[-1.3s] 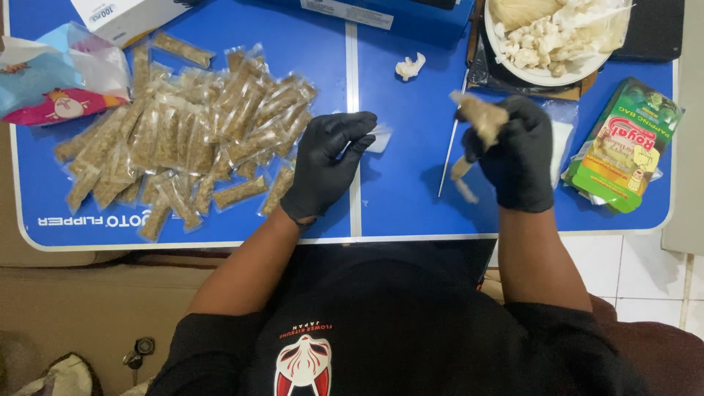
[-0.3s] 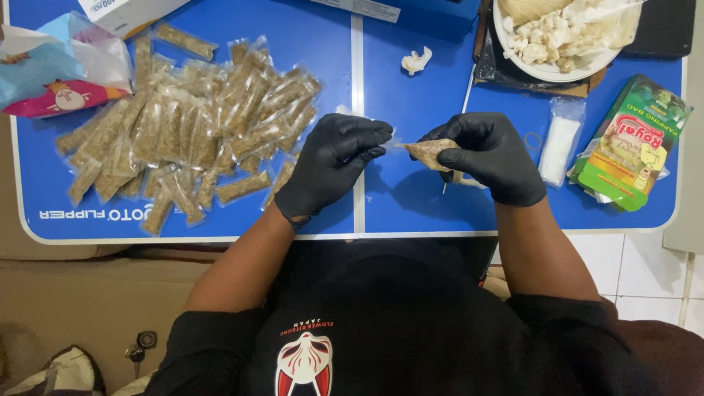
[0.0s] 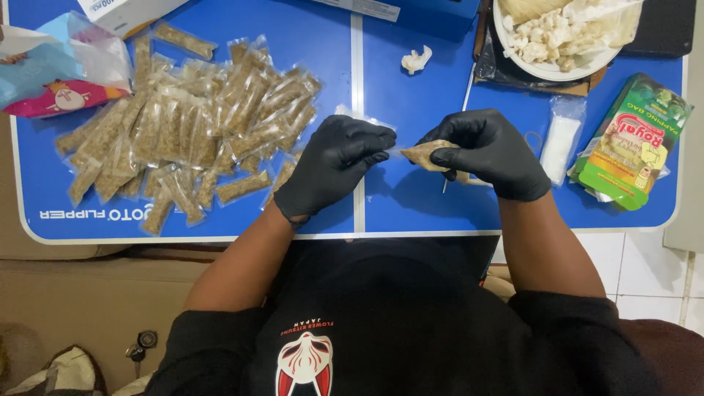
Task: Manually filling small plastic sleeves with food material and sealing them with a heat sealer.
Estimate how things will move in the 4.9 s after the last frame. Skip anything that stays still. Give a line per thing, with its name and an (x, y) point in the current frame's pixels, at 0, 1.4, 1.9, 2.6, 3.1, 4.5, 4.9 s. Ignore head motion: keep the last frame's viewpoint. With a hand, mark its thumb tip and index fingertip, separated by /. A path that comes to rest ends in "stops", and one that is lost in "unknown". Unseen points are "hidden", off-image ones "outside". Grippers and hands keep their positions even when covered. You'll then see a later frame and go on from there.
plastic piping bag with brown filling: (436, 155) (402, 139) (394, 143) (394, 142) (392, 142) (413, 140) (407, 133)
small clear plastic sleeve: (389, 151) (376, 148) (379, 149) (377, 159) (374, 158) (384, 146) (382, 139)
left hand: (387, 150)/(393, 144) (385, 155)/(391, 140) (386, 153)/(399, 138) (388, 141)/(405, 150) (386, 137)/(400, 153) (397, 144)/(400, 147) (395, 136)/(398, 148)
right hand: (430, 156)/(430, 156) (408, 140)/(389, 120) (402, 137)/(393, 131) (401, 136)/(387, 123) (402, 142)/(390, 133) (402, 141)/(393, 118) (403, 131)/(400, 122)

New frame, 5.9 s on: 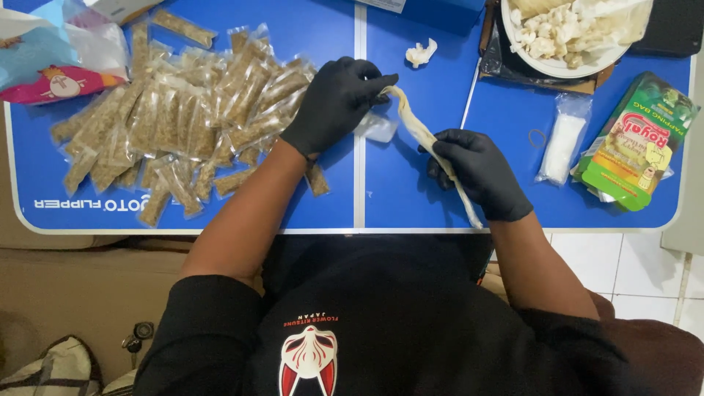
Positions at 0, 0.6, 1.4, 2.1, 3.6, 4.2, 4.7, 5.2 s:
plastic piping bag with brown filling: (420, 132) (417, 136) (439, 99) (524, 94) stops
small clear plastic sleeve: hidden hidden hidden (376, 116) (392, 126) (399, 123) (407, 120) (402, 124)
left hand: (384, 94)/(397, 79) (388, 104)/(393, 102) (405, 119)/(410, 128) (380, 100)/(393, 91) (379, 117)/(367, 80) (382, 117)/(374, 79) (384, 124)/(380, 84) (389, 130)/(384, 88)
right hand: (435, 146)/(421, 152) (420, 156)/(417, 141) (465, 92)/(454, 105) (558, 60)/(575, 45) (407, 128)/(408, 123) (411, 125)/(414, 124) (414, 128)/(417, 131) (406, 131)/(412, 129)

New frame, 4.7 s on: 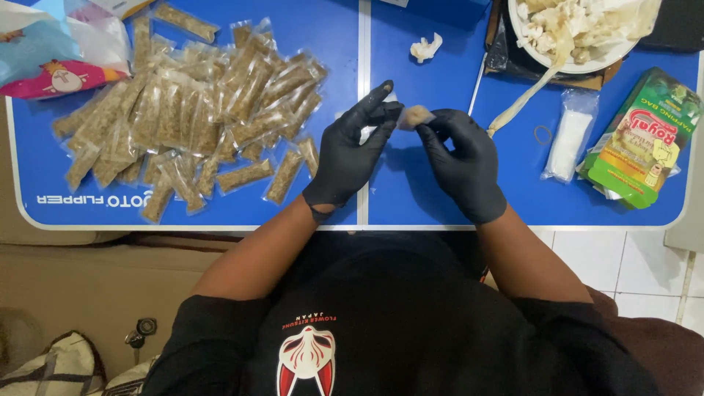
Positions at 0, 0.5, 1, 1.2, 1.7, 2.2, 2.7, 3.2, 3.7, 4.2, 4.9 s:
small clear plastic sleeve: (414, 117) (409, 120) (395, 128) (411, 116) (386, 139) (399, 136) (410, 126) (410, 130) (409, 121) (406, 126) (397, 126)
left hand: (391, 120)/(387, 80) (396, 126)/(391, 84) (396, 130)/(391, 86) (391, 121)/(392, 77) (375, 123)/(396, 90) (395, 149)/(400, 92) (407, 160)/(407, 103) (405, 153)/(395, 98) (405, 143)/(404, 103) (405, 147)/(409, 95) (406, 145)/(397, 87)
right hand: (421, 124)/(424, 128) (412, 128)/(419, 125) (405, 134)/(406, 128) (422, 123)/(420, 122) (392, 139)/(396, 133) (412, 132)/(410, 131) (423, 122)/(420, 120) (424, 127)/(425, 123) (412, 129)/(414, 127) (410, 129)/(413, 128) (398, 136)/(403, 128)

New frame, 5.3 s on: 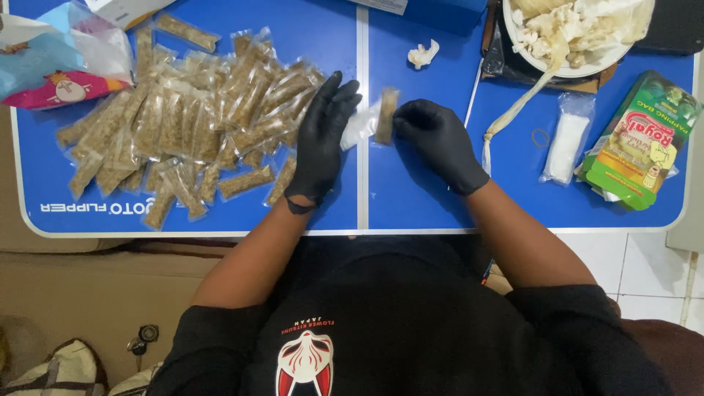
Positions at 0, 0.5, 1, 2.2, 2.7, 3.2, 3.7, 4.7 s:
small clear plastic sleeve: (386, 117) (438, 55) (502, 36) (511, 45) (478, 64) stops
crumpled white tissue: (422, 55) (422, 55) (422, 55) (422, 55) (412, 55) (391, 72) (395, 108) (395, 112)
left hand: (347, 108)/(340, 76) (374, 124)/(368, 89) (425, 119)/(419, 80) (474, 60)/(481, 32) (368, 30)/(395, 18) (369, 84)/(401, 72) (387, 91)/(420, 94) (395, 119)/(407, 96)
right hand: (392, 120)/(393, 113) (445, 70)/(442, 66) (503, 47)/(497, 48) (491, 66)/(482, 63) (424, 58)/(416, 53) (404, 76)/(393, 62) (403, 96)/(390, 93) (406, 118)/(405, 92)

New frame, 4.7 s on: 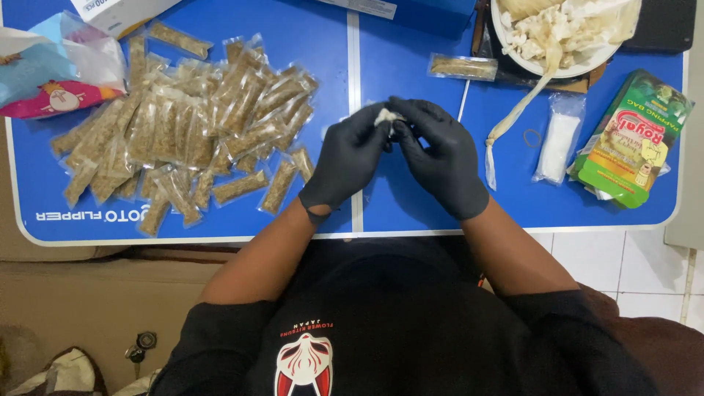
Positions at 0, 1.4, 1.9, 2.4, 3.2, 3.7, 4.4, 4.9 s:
plastic piping bag with brown filling: (528, 98) (528, 98) (528, 98) (531, 110) (433, 107) (439, 109) (428, 103) (445, 114)
left hand: (387, 123)/(398, 100) (398, 143)/(412, 140) (391, 137)/(404, 131) (407, 149)/(417, 138) (391, 137)/(401, 163) (401, 153)/(403, 177) (401, 148)/(408, 177) (406, 161)/(409, 185)
right hand: (397, 122)/(395, 97) outside/(566, 1) (583, 16)/(590, 54) (531, 90)/(514, 101) (381, 124)/(377, 151) (418, 108)/(397, 122) (406, 132)/(385, 137) (421, 121)/(412, 137)

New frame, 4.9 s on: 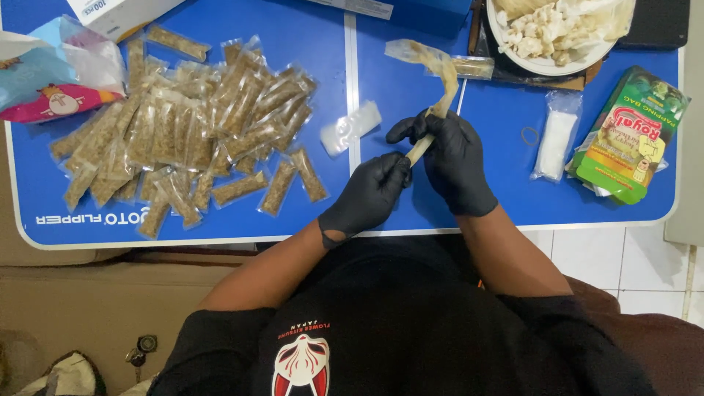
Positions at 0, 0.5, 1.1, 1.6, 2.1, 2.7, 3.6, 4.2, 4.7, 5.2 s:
plastic piping bag with brown filling: (441, 107) (453, 126) (436, 124) (435, 127) (437, 128) (480, 133) (507, 153) (493, 148) (412, 121) (403, 122)
small clear plastic sleeve: (464, 67) (464, 67) (464, 67) (464, 67) (464, 67) (464, 67) (475, 62) (427, 93) (373, 126) (369, 132)
left hand: (404, 158)/(407, 183) (399, 181)/(400, 199) (424, 151)/(428, 159) (419, 153)/(427, 169) (431, 165)/(435, 175) (467, 175)/(465, 173) (471, 73)/(477, 53) (433, 107)/(432, 81) (382, 138)/(381, 112) (383, 144)/(382, 118)
right hand: (419, 119)/(410, 135) (449, 96)/(434, 122) (413, 118)/(400, 120) (437, 110)/(415, 133) (439, 105)/(421, 121) (478, 102)/(467, 103) (521, 96)/(521, 82) (489, 98)/(497, 75) (407, 119)/(407, 101) (417, 124)/(406, 110)

